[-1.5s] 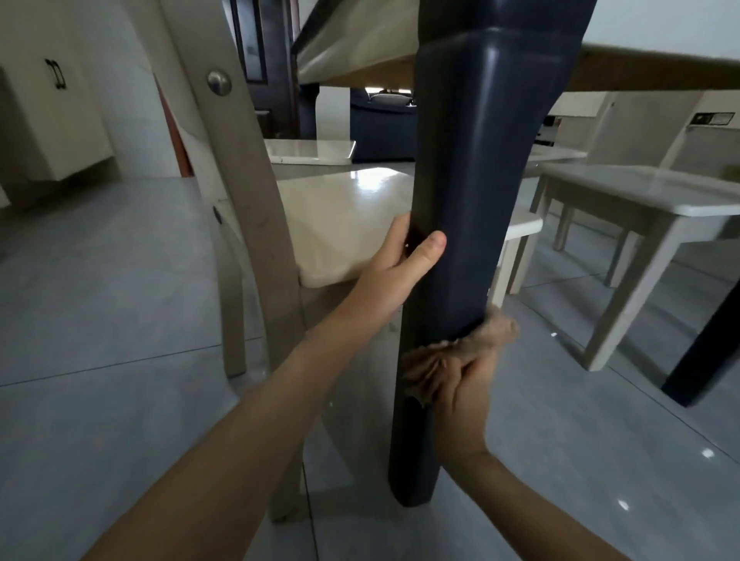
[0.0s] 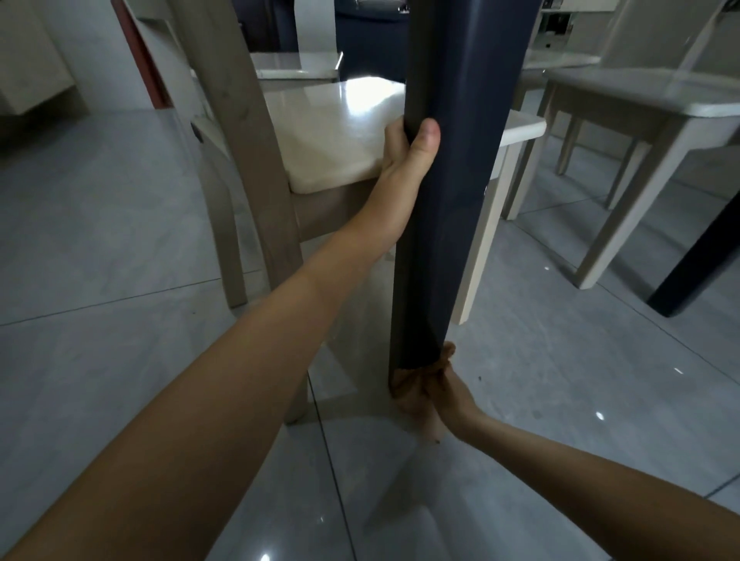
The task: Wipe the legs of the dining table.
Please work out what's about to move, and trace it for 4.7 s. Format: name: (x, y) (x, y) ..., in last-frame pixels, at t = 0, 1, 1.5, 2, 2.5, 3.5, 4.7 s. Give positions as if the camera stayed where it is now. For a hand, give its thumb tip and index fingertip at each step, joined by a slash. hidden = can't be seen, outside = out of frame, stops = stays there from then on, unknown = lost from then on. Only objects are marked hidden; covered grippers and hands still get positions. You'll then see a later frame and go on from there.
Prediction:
brown cleaning cloth: (420, 385) (428, 335) (465, 194) (435, 357) (739, 549) hidden outside
left hand: (433, 130)/(431, 136) (439, 124)/(433, 130) (442, 117)/(434, 127) (422, 166)/(413, 147) outside/(384, 552) unknown
right hand: (429, 356)/(420, 362) (447, 288)/(437, 280) (479, 168)/(466, 149) (440, 340)/(428, 341) outside/(727, 534) unknown

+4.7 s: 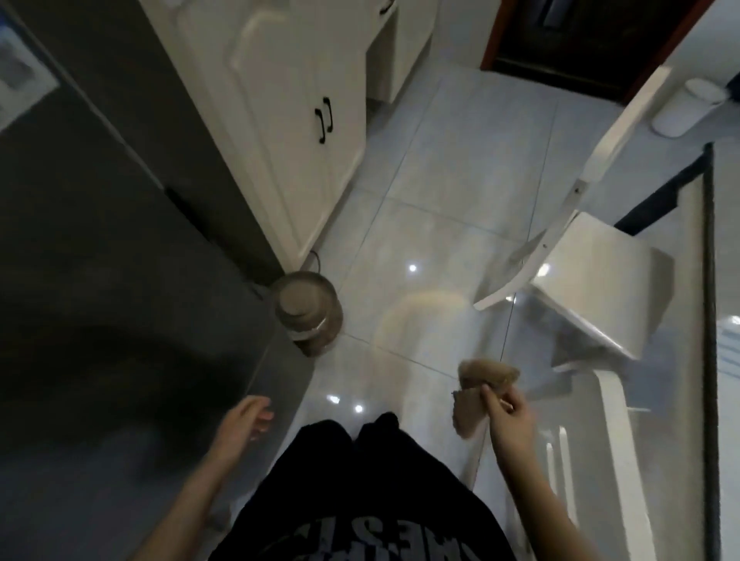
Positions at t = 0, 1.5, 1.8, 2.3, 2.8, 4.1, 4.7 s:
brown cleaning cloth: (478, 391) (566, 57) (589, 64) (647, 34) outside outside outside
left hand: (261, 405)/(272, 405) (433, 52)/(441, 55) (486, 20)/(489, 22) outside/(593, 1) outside outside outside
right hand: (483, 392)/(482, 383) (571, 58)/(570, 57) (592, 65)/(589, 67) (649, 35)/(646, 36) outside outside outside

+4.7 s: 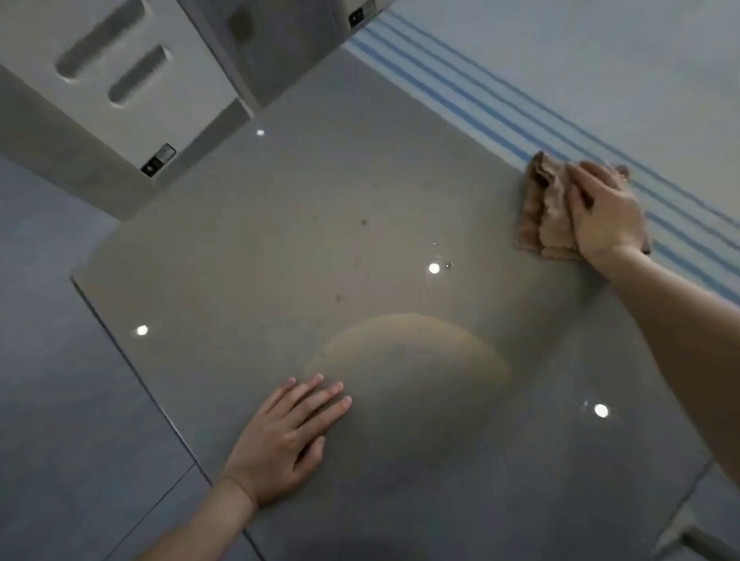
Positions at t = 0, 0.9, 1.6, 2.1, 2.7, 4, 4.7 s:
brown cleaning cloth: (567, 211) (596, 231) (639, 383) (468, 189) (485, 142) (286, 317) (385, 300)
right hand: (570, 187)/(570, 175) (578, 222)/(599, 191) (615, 381)/(623, 334) (437, 179)/(456, 148) (459, 135)/(476, 110) (281, 359)/(249, 337) (355, 315)/(348, 278)

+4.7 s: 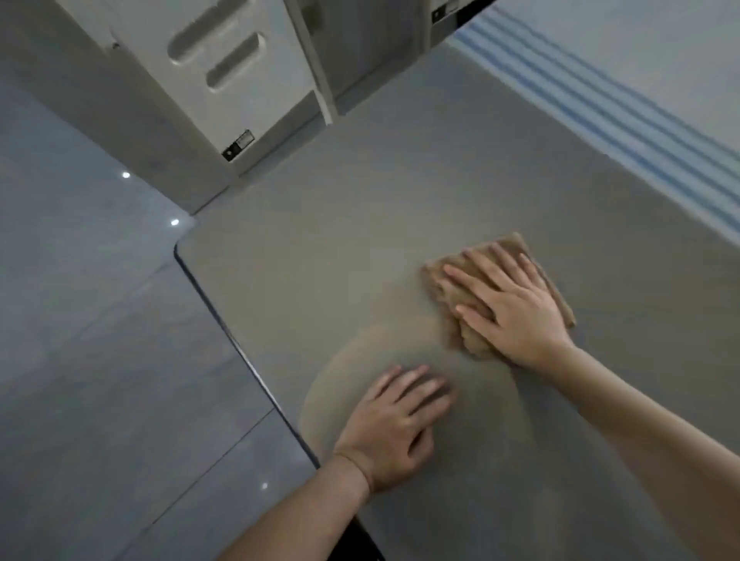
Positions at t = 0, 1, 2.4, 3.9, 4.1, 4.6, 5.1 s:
brown cleaning cloth: (495, 294) (399, 460) (496, 120) (410, 439) (434, 559) outside outside
left hand: (426, 428)/(452, 392) (306, 291)/(321, 264) (302, 292)/(322, 260) (297, 292)/(318, 262) (298, 291)/(319, 262) (299, 289)/(319, 261) (279, 376)/(297, 371)
right hand: (462, 307)/(453, 269) (361, 488)/(346, 438) (462, 108)/(481, 85) (380, 410)/(420, 388) (397, 537)/(432, 503) outside outside

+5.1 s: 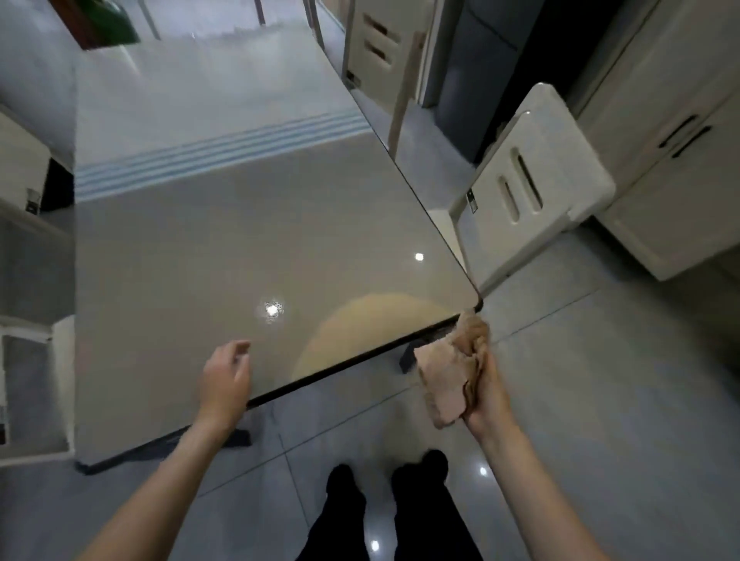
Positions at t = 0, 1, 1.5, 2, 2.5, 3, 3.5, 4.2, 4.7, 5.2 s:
brown cleaning cloth: (451, 370) (550, 447) (459, 328) (438, 344) (438, 336) (447, 337) (446, 338) (442, 337) stops
left hand: (245, 357)/(248, 349) (443, 463)/(450, 458) (418, 330)/(423, 323) (410, 299)/(416, 296) (416, 319)/(420, 319) (423, 324)/(426, 321) (422, 328)/(428, 324) stops
right hand: (481, 342)/(456, 336) (553, 417)/(538, 424) (464, 317)/(459, 304) (435, 336)/(453, 326) (420, 339)/(424, 332) (440, 338)/(446, 327) (445, 339)/(450, 329) (435, 341)/(456, 322) (430, 339)/(453, 323) (441, 339)/(448, 321)

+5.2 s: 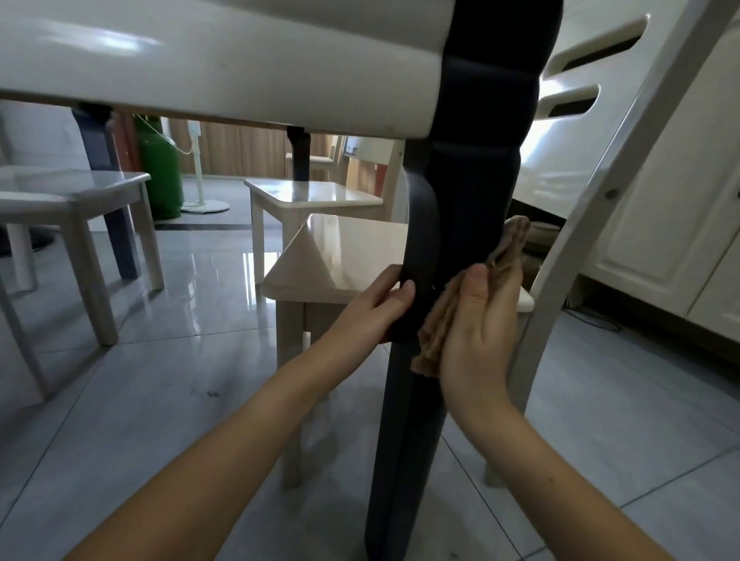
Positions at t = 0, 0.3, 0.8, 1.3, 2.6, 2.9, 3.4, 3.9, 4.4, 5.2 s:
brown cleaning cloth: (465, 298) (418, 486) (428, 451) (404, 556) (420, 494) (417, 540) hidden hidden hidden hidden
left hand: (414, 278)/(431, 273) (411, 276)/(430, 272) (412, 277)/(430, 277) (413, 278)/(430, 278) (410, 280)/(429, 283) (400, 361)/(401, 331) unknown
right hand: (473, 270)/(488, 244) (394, 472)/(427, 430) (402, 449)/(442, 405) (374, 534)/(411, 480) (417, 485)/(425, 446) (422, 538)/(428, 505) unknown

